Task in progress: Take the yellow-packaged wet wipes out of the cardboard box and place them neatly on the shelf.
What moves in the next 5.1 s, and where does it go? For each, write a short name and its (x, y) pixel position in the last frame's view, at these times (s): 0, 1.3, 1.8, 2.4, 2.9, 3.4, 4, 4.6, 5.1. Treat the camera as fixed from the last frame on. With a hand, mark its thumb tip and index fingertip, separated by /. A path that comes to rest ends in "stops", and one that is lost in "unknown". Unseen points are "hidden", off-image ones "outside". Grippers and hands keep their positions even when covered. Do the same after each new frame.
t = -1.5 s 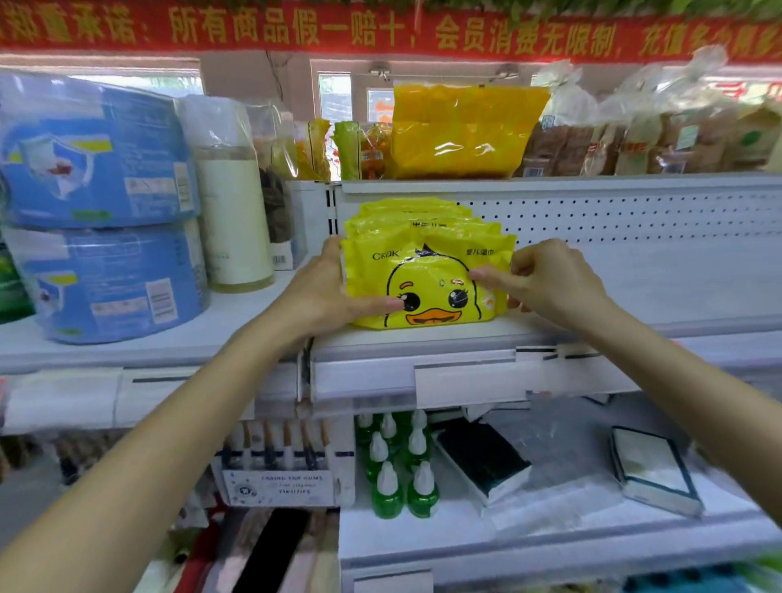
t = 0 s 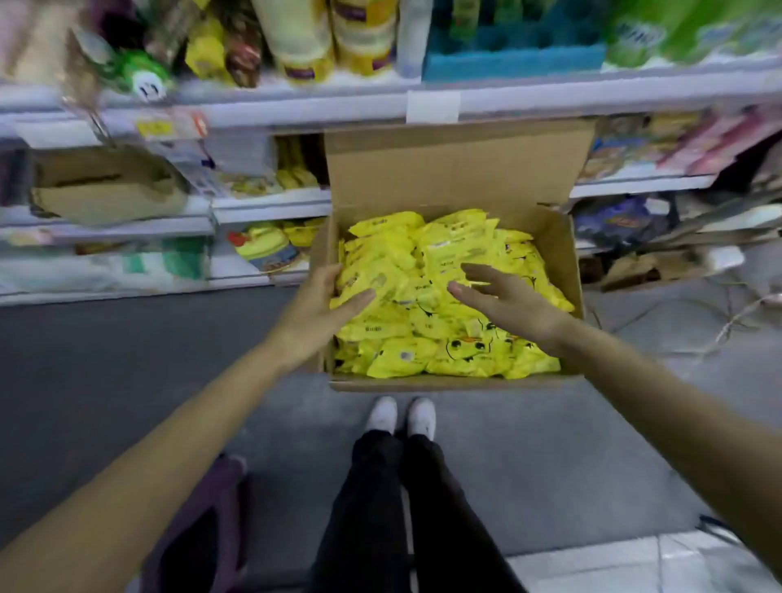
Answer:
yellow duck wet wipes pack: (403, 357) (407, 355) (431, 338) (418, 335) (391, 342) (311, 328) (304, 336) (316, 334) (306, 312)
yellow duck wet wipes pack: (367, 284) (367, 284) (367, 284) (367, 284) (367, 284) (371, 295) (393, 303) (396, 306) (385, 290)
left hand: (367, 300)/(351, 274) (404, 344)/(384, 360) (435, 334)/(429, 345) (417, 332)/(421, 328) (383, 337)/(391, 336) (305, 316)/(316, 314) (299, 319)/(308, 315) (308, 315)/(319, 315) (312, 296)/(325, 293)
right hand: (445, 282)/(454, 264) (428, 341)/(425, 353) (437, 311)/(422, 329) (430, 318)/(427, 314) (397, 320)/(400, 319) (369, 273)/(385, 266) (414, 304)/(415, 294) (393, 292)/(423, 304) (381, 275)/(396, 248)

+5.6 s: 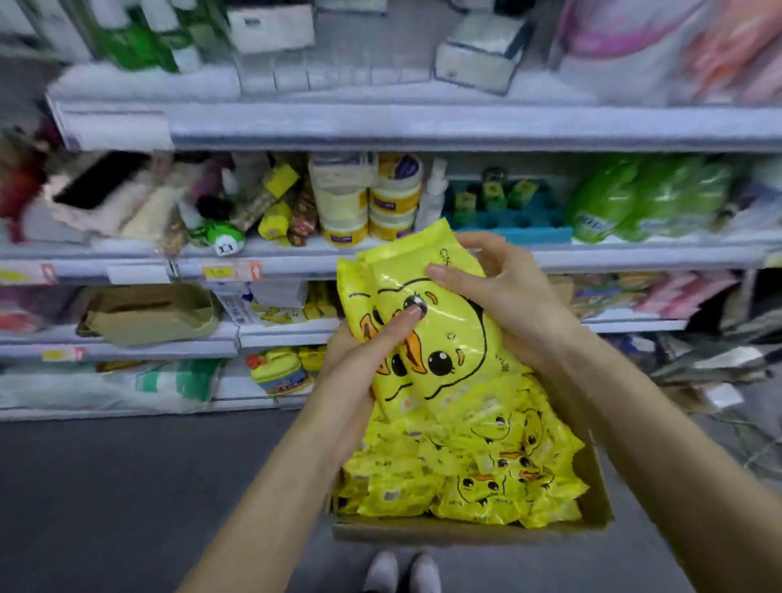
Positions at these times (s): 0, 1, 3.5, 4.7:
yellow duck wet wipes pack: (376, 340) hidden outside outside
yellow duck wet wipes pack: (428, 312) hidden outside hidden

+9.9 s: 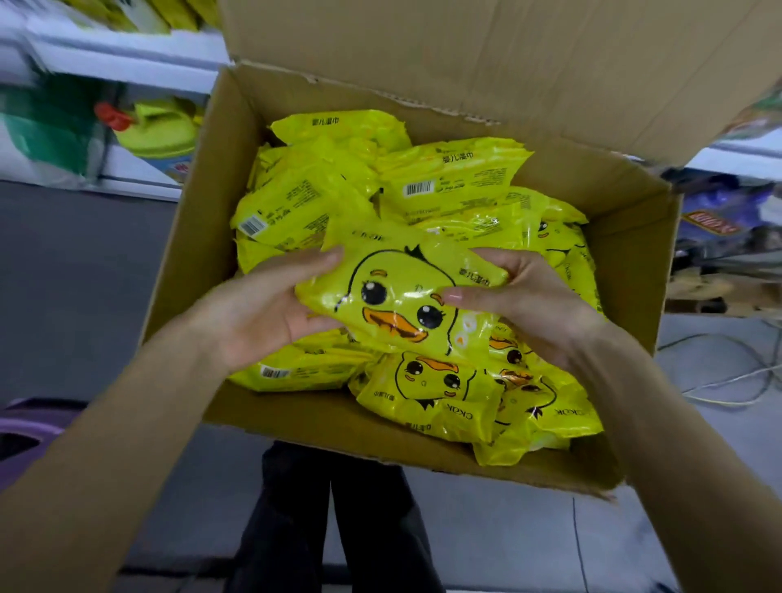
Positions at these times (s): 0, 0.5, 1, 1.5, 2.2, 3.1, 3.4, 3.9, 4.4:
yellow duck wet wipes pack: (403, 291) (279, 239) (261, 265) (279, 266) (188, 296) hidden hidden hidden hidden
yellow duck wet wipes pack: (452, 177) (452, 177) (453, 210) (462, 239) (494, 280) hidden hidden hidden hidden
left hand: (358, 245)/(349, 236) (263, 259)/(269, 230) (252, 286)/(249, 270) (270, 288)/(247, 270) (179, 328)/(184, 283) unknown
right hand: (442, 300)/(436, 261) (463, 133)/(453, 193) (468, 210)/(460, 230) (486, 235)/(465, 268) (535, 278)/(557, 274) unknown

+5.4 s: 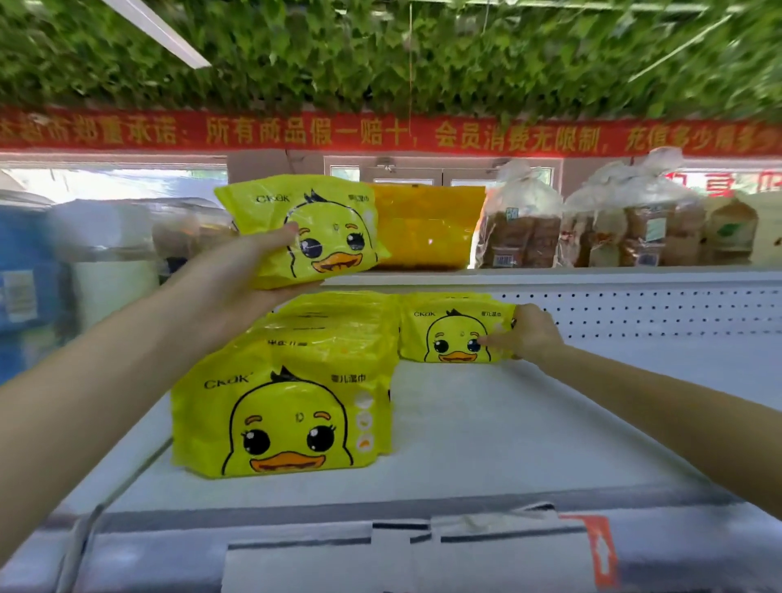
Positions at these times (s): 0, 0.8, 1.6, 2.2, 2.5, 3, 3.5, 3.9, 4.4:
yellow duck wet wipes pack: hidden (462, 268) (455, 336) (461, 327) (461, 327) hidden hidden hidden hidden
right hand: (476, 340)/(509, 340) (496, 283)/(494, 283) (477, 334)/(516, 350) (553, 292)/(565, 280) outside/(730, 330) outside outside outside outside

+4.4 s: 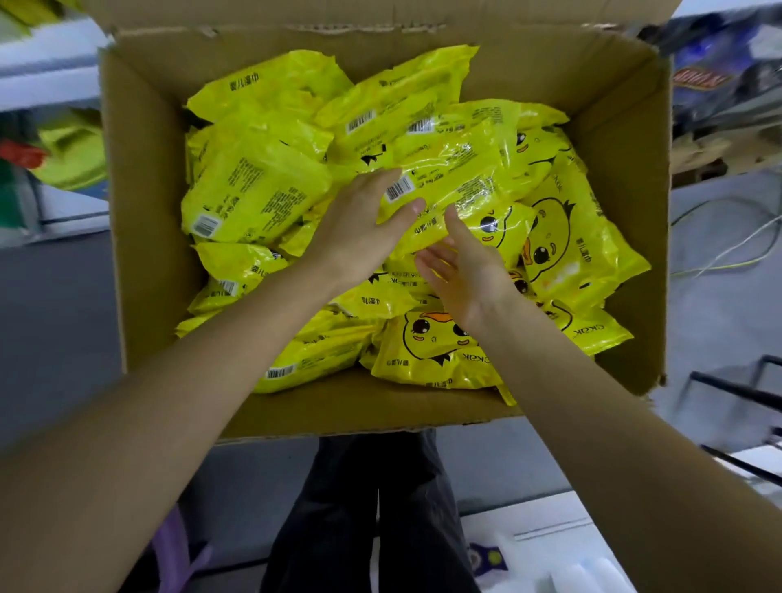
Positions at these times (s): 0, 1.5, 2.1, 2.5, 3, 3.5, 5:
yellow duck wet wipes pack: (442, 193) (400, 294) (369, 335) (304, 268) (290, 261) (194, 256) hidden
yellow duck wet wipes pack: (495, 230) (495, 230) (495, 230) (459, 231) (449, 242) (544, 173) hidden
left hand: (420, 197)/(402, 162) (385, 276)/(392, 259) (368, 290)/(319, 279) (299, 252)/(267, 266) (278, 243)/(260, 270) (214, 243)/(207, 227) unknown
right hand: (446, 211)/(430, 239) (420, 297)/(439, 272) (392, 312)/(392, 309) (458, 251)/(487, 195) (458, 263)/(474, 206) (531, 176)/(531, 174) unknown

